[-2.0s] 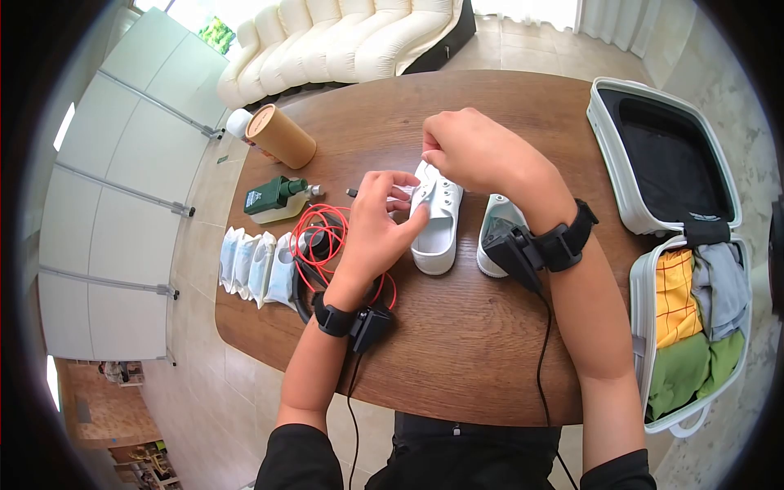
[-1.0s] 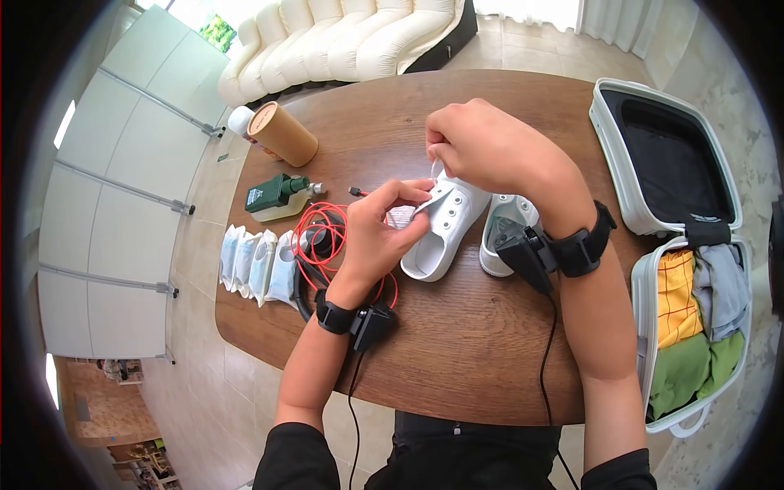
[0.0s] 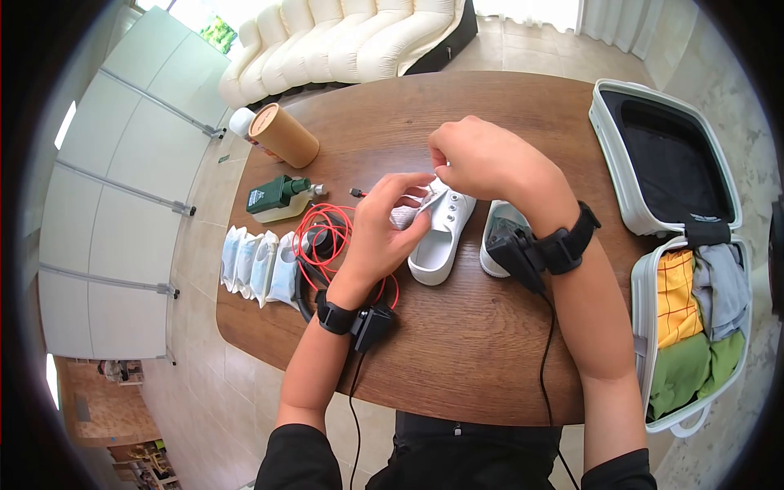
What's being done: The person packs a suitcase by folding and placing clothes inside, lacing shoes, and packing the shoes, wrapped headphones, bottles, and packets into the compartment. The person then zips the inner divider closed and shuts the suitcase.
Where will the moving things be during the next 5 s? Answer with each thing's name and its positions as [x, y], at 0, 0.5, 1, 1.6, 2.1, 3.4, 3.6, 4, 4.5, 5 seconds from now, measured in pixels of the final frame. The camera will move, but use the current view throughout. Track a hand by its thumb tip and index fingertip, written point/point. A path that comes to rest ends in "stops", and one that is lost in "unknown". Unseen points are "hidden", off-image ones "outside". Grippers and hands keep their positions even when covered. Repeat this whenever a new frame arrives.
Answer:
white canvas sneaker: [442, 227] [443, 227] [444, 226] [432, 220] stops
white shoelace: [428, 191] [427, 194] [429, 193] [414, 189] [406, 189] [399, 197] [394, 196] [422, 185] [434, 179] [441, 177]
left hand: [424, 210]/[431, 179] [424, 213]/[437, 181] [424, 214]/[437, 183] [415, 198]/[414, 173] [405, 192]/[397, 180] [419, 200]/[415, 179] [413, 189]/[415, 181] [398, 178]/[413, 190] [418, 189]/[428, 192] [410, 187]/[419, 188]
right hand: [453, 168]/[450, 166] [456, 170]/[452, 168] [451, 171]/[452, 171] [443, 168]/[442, 162] [435, 181]/[430, 177] [420, 187]/[440, 179] [407, 190]/[428, 182] [461, 112]/[455, 108] [453, 134]/[439, 131] [430, 146]/[427, 135]

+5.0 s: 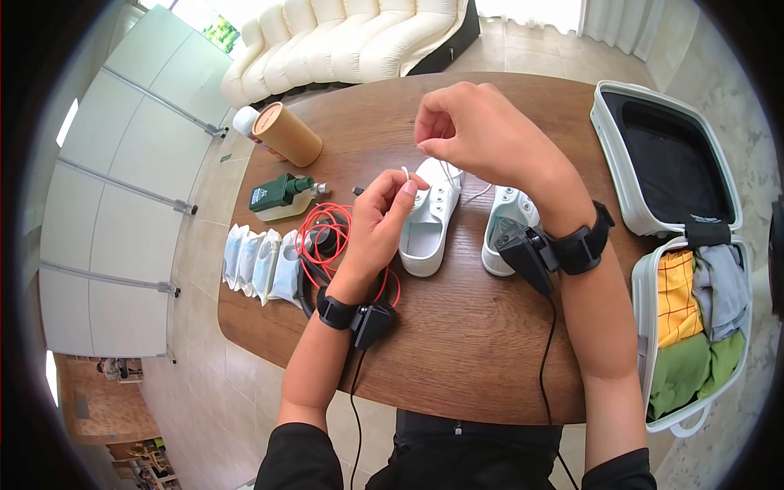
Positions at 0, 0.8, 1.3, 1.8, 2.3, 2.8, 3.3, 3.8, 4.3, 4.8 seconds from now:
white shoelace: [443, 176] [399, 182] [393, 184] [424, 180] [422, 180] [415, 173] [423, 177] [437, 179] [422, 168] [423, 167]
left hand: [413, 186]/[422, 187] [418, 186]/[415, 180] [417, 182]/[414, 180] [420, 187]/[412, 186] [406, 181]/[400, 177] [411, 181]/[405, 177] [424, 192]/[421, 191] [408, 176]/[423, 200] [419, 204]/[419, 197] [427, 204]/[419, 186]
right hand: [433, 145]/[430, 134] [411, 177]/[418, 175] [412, 177]/[416, 174] [428, 144]/[425, 143] [463, 154]/[456, 151] [460, 179]/[453, 176] [432, 153]/[437, 153] [477, 166]/[474, 180] [441, 156]/[453, 160] [443, 154]/[452, 158]

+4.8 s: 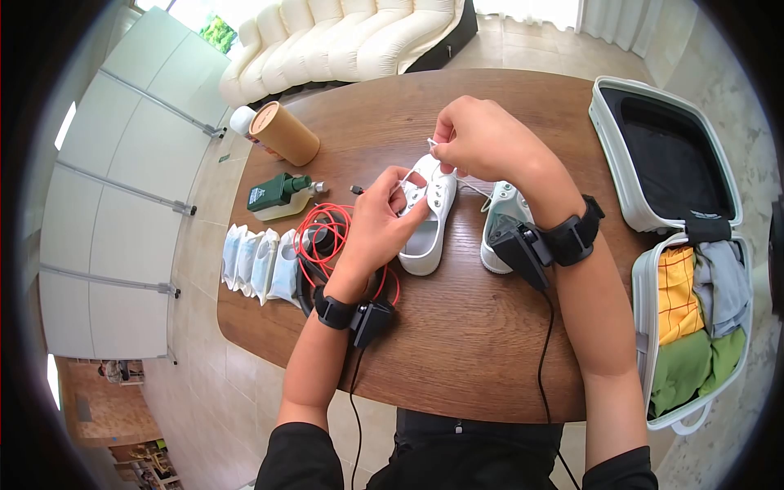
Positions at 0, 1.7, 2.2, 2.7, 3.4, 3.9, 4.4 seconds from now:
white shoelace: [420, 164] [438, 180] [435, 181] [429, 184] [426, 191] [435, 182] [440, 181]
right hand: [440, 152]/[450, 155] [469, 161]/[460, 157] [460, 157]/[453, 152] [452, 175]/[448, 171] [435, 175]/[440, 171] [444, 146]/[447, 151] [450, 151]/[457, 157]

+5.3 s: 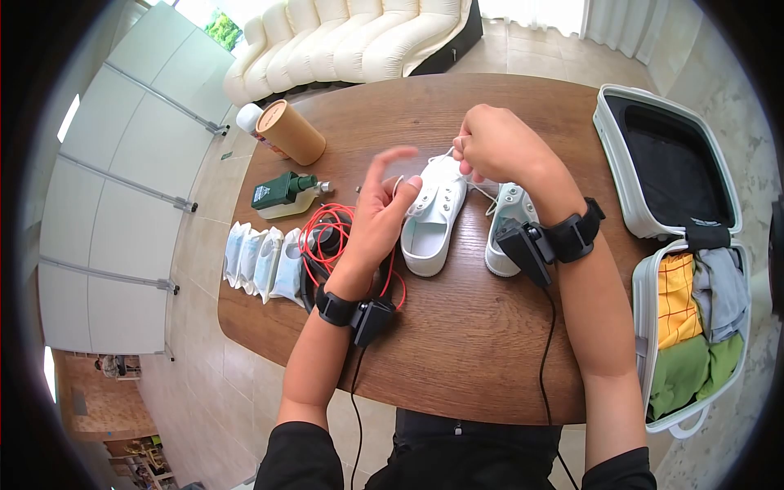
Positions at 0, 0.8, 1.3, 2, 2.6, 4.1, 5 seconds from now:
white shoelace: [446, 171] [462, 172] [465, 168] [449, 184] [448, 175] [455, 181] [452, 187]
left hand: [422, 182]/[415, 158] [431, 209]/[431, 188] [431, 209]/[431, 192] [438, 209]/[436, 197] stops
right hand: [459, 148]/[465, 160] [454, 138]/[468, 150] [460, 142]/[469, 148] [453, 173]/[467, 186] [459, 182]/[450, 177] [461, 171]/[460, 167] [466, 182]/[458, 175]

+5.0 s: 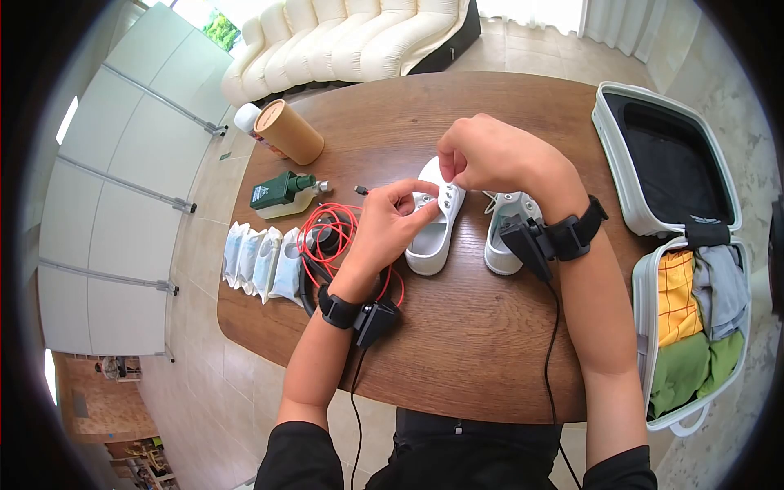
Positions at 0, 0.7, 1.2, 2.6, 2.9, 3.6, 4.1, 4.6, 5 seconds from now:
white shoelace: [451, 185] [449, 184] [452, 183] [448, 185] [446, 184] [446, 181] [436, 181] [427, 184] [419, 185]
right hand: [464, 180]/[457, 173] [464, 177]/[455, 178] [469, 172]/[455, 177] [461, 181]/[453, 177] [459, 180]/[453, 175] [445, 170]/[447, 164] [449, 176]/[452, 172] [436, 179]/[442, 176] [427, 165]/[434, 165]

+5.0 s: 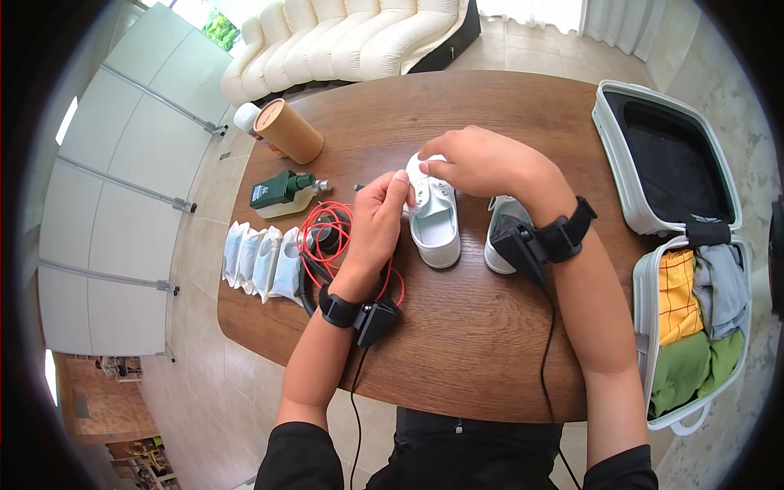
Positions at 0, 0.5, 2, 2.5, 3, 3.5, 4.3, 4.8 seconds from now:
white shoelace: [419, 184] [427, 182] [436, 196] [425, 189] [432, 191] [429, 189] [434, 199] [436, 194]
left hand: [405, 174]/[415, 198] [426, 190]/[421, 190] [434, 197]/[428, 200] [418, 180]/[423, 200] [426, 193]/[424, 192] [426, 186]/[436, 200] [437, 207]/[422, 208] [441, 210]/[428, 198]
right hand: [427, 163]/[433, 163] [434, 181]/[445, 179] [453, 191]/[464, 185] [429, 182]/[441, 178] [443, 179]/[451, 185] [441, 180]/[451, 183] [440, 189]/[448, 187] [440, 183]/[454, 180]

